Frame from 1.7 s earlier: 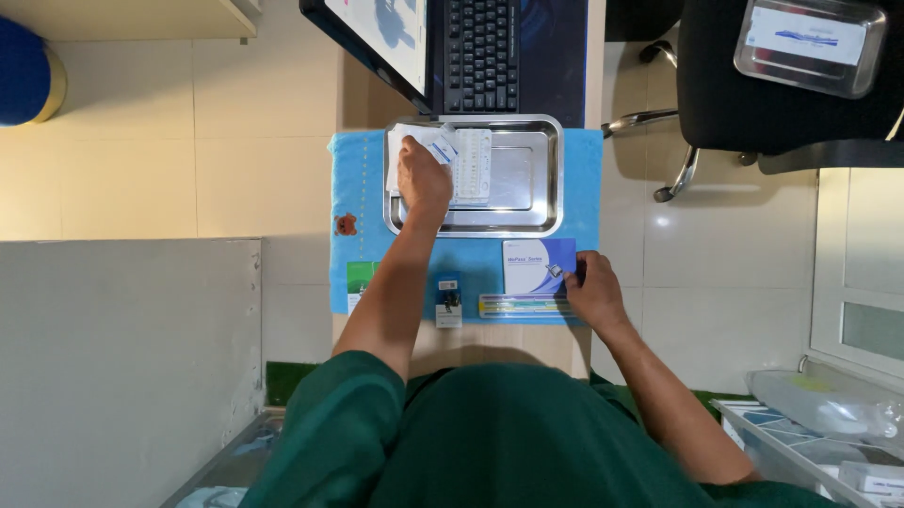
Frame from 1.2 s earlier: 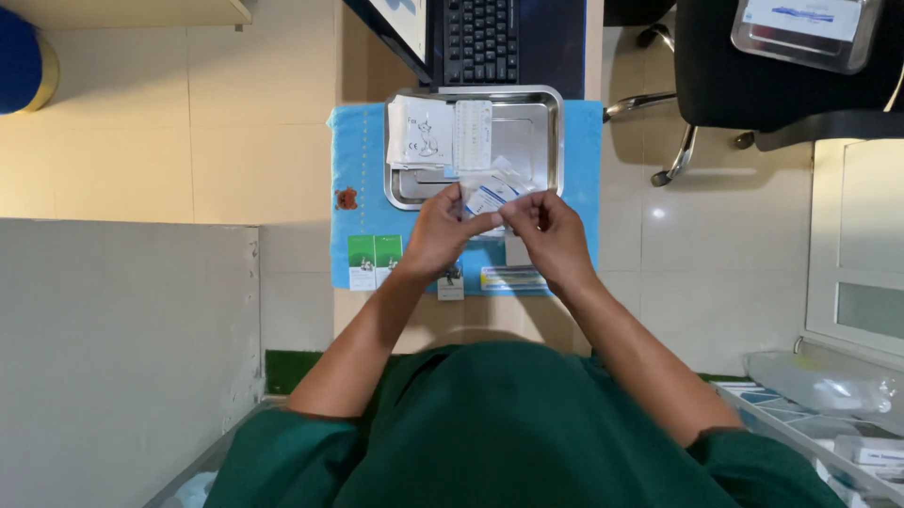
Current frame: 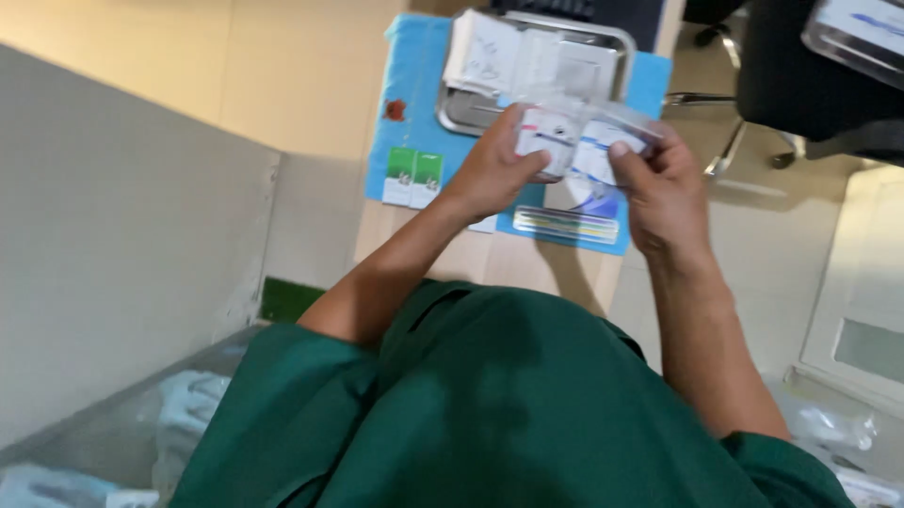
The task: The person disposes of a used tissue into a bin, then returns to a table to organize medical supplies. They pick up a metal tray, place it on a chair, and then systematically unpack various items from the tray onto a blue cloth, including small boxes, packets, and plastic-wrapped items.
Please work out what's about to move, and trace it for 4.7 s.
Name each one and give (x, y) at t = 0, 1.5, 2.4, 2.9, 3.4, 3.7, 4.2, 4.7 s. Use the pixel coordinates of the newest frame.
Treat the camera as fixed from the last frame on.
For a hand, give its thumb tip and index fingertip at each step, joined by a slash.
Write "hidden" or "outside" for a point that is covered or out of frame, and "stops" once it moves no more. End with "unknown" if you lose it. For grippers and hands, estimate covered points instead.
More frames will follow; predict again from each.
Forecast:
bunch of small zip bags with mixed-colour labels: (582, 144) (639, 141) (609, 145) (638, 140) (606, 138) (607, 139) (599, 143) (592, 163)
left hand: (548, 155)/(550, 116) (540, 139)/(561, 134) (546, 134)/(572, 136) (554, 140)/(575, 132) (562, 148)/(577, 138) (568, 159)/(581, 144) (566, 163)/(577, 148) (569, 173)/(580, 167)
right hand: (616, 144)/(621, 125) (666, 133)/(663, 115) (635, 138)/(637, 126) (678, 133)/(685, 120) (635, 138)/(638, 131) (634, 138)/(642, 126) (632, 141)/(632, 130) (596, 160)/(605, 145)

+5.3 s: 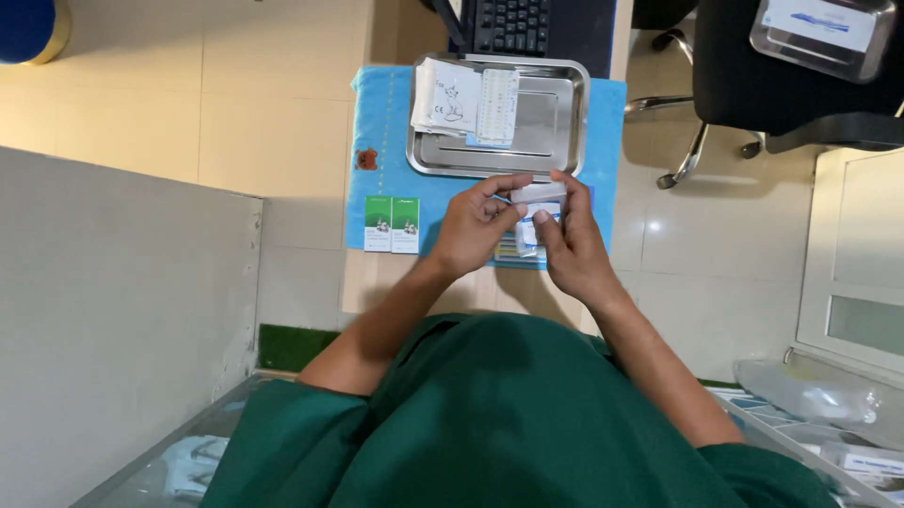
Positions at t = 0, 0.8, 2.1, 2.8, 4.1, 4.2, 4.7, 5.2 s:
bunch of small zip bags with mixed-colour labels: (537, 214) (374, 158) (392, 155) stops
stainless steel tray: (497, 117) (502, 117) (543, 116) stops
white elastics packet with fox drawing: (452, 97) (452, 97) (502, 101) (532, 110) (576, 175) (574, 175) (537, 171) (388, 97)
left hand: (523, 213)/(529, 180) (361, 151)/(349, 127) (501, 113)/(477, 103) (523, 124)/(512, 116) (552, 204)/(559, 168) (551, 204)/(558, 168) (519, 198)/(518, 177) (380, 115)/(375, 103)
right hand: (540, 214)/(554, 174) (573, 138)/(581, 136) (627, 167)/(635, 168) (543, 143)/(545, 144) (625, 145)/(612, 142) (622, 141)/(608, 141) (544, 189)/(539, 180) (526, 201)/(523, 193)

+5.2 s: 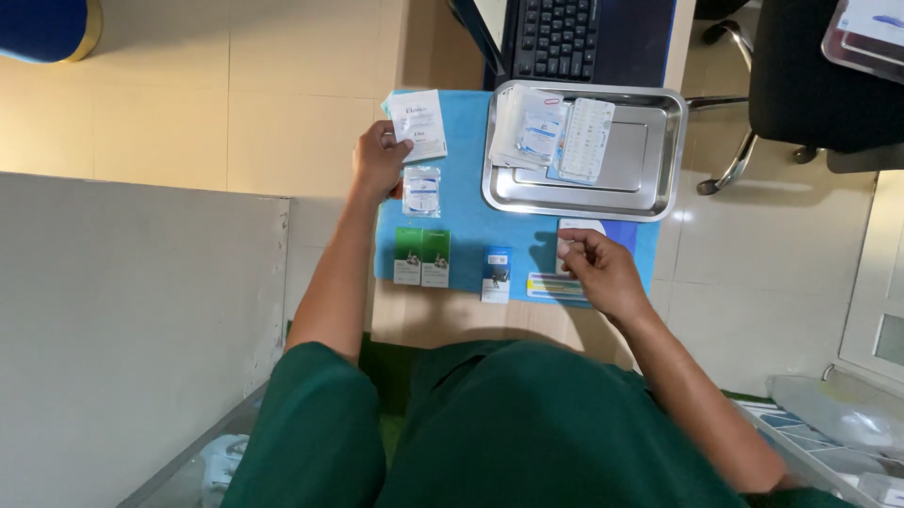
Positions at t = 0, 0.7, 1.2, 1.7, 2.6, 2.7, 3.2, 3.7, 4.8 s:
bunch of small zip bags with blue labels: (541, 127) (541, 127) (541, 127) (536, 126) (531, 158) (531, 156) (520, 154) (526, 181) (560, 248)
small red paper clip: (552, 100) (552, 100) (552, 100) (552, 100) (589, 129) (593, 132) (613, 148) (623, 177) (623, 186)
left hand: (410, 144)/(404, 130) (435, 133)/(417, 102) (528, 151)/(510, 128) (521, 142)/(509, 130) (515, 168)/(507, 165) (514, 165)/(503, 160) (513, 166)/(504, 138) (524, 183)/(528, 152) (551, 255)/(548, 219)
right hand: (562, 249)/(559, 237) (588, 176)/(604, 168) (564, 158)/(598, 155) (570, 165)/(603, 151) (555, 141)/(554, 129) (556, 140)/(553, 135) (622, 148)/(620, 145) (627, 174)/(625, 177) (599, 250)/(603, 244)

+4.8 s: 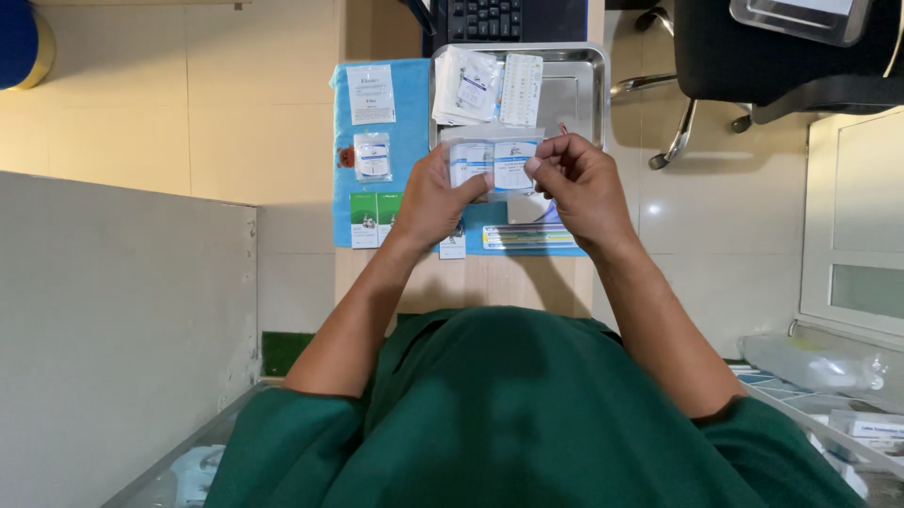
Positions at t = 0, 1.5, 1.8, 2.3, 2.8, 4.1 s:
bunch of small zip bags with blue labels: (493, 162) (436, 185) (473, 165) (475, 182) (438, 188) (486, 185)
left hand: (490, 177)/(485, 147) (412, 206)/(415, 166) (448, 186)/(448, 150) (464, 199)/(460, 158) (415, 206)/(423, 168) (456, 201)/(469, 167)
right hand: (531, 163)/(535, 159) (473, 178)/(480, 168) (507, 159)/(509, 145) (511, 180)/(518, 172) (516, 191)/(522, 186) (512, 186)/(511, 182)

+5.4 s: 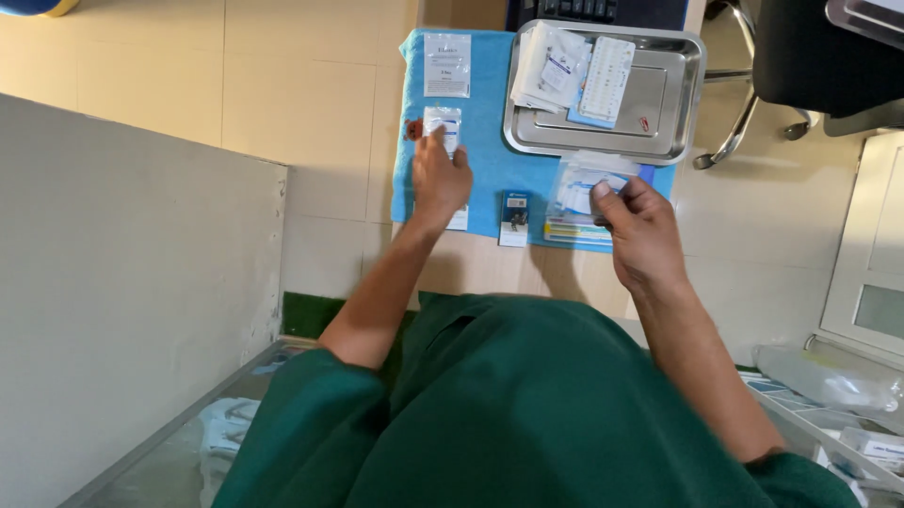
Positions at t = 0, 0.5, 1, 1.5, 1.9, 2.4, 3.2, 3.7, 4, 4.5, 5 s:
bunch of small zip bags with mixed-colour labels: (442, 127) (443, 128) (494, 140) (552, 148) (560, 155) (561, 154) (565, 161) (559, 151) (562, 153) hidden hidden
bunch of small zip bags with blue labels: (592, 185) (616, 185) (608, 172) (614, 164) (615, 171) (649, 162) (642, 167) (650, 159) (633, 161) (574, 159) (555, 182)
left hand: (461, 149)/(440, 125) (441, 142)/(412, 125) (500, 144)/(516, 128) (572, 162)/(574, 147) (587, 177)/(587, 152) (550, 158)/(567, 139) (561, 169)/(569, 132) (549, 169)/(566, 126) (564, 168)/(570, 133) (574, 163)/(585, 141) (560, 215)/(579, 194)
right hand: (603, 188)/(600, 191) (631, 185)/(626, 185) (621, 172)/(618, 179) (622, 161)/(616, 152) (625, 164)/(618, 153) (668, 154)/(660, 142) (662, 163)/(655, 133) (659, 157)/(675, 136) (645, 158)/(660, 137) (576, 174)/(599, 130) (548, 239)/(575, 138)

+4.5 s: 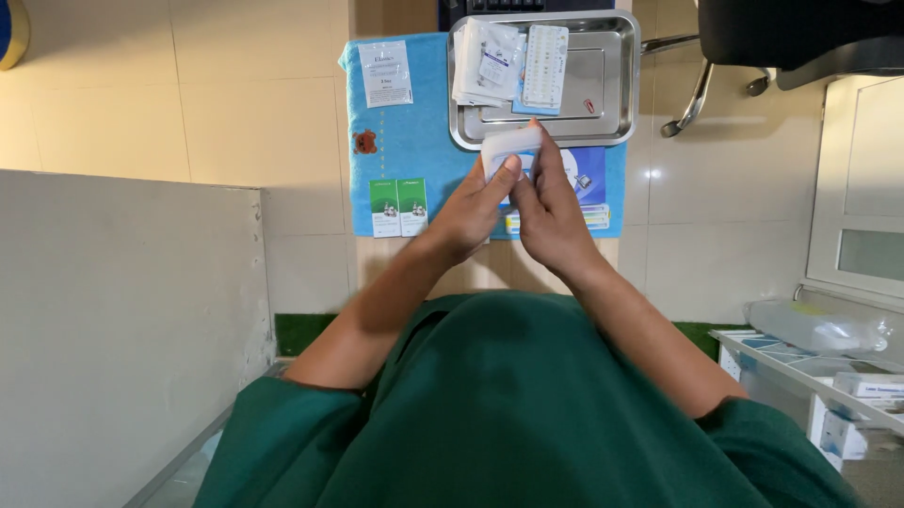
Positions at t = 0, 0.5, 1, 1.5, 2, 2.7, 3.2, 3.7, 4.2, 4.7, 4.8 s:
bunch of small zip bags with blue labels: (511, 155) (495, 182) (504, 193) (493, 212) (485, 191) (391, 150) (389, 148) (388, 132) (397, 127) (422, 134) (412, 129)
clear zip bag with purple-striped label: (496, 62) (496, 62) (496, 62) (496, 62) (496, 62) (498, 49) (507, 49) (494, 102) (434, 115) (458, 140) (461, 130)
left hand: (511, 160)/(523, 134) (507, 213)/(524, 189) (515, 222)/(529, 199) (515, 241)/(521, 229) (484, 193)/(475, 186) (387, 149)/(373, 144) (388, 146)/(376, 147) (386, 129)/(388, 122) (392, 124)/(402, 110) (410, 132)/(418, 120) (398, 129)/(408, 115)
right hand: (512, 172)/(530, 124) (497, 238)/(501, 138) (519, 191)/(504, 146) (504, 210)/(487, 186) (499, 186)/(494, 162) (508, 77)/(518, 51) (519, 50)/(529, 40) (501, 95)/(505, 85) (453, 108)/(437, 104) (460, 126)/(462, 126) (472, 120)/(471, 122)

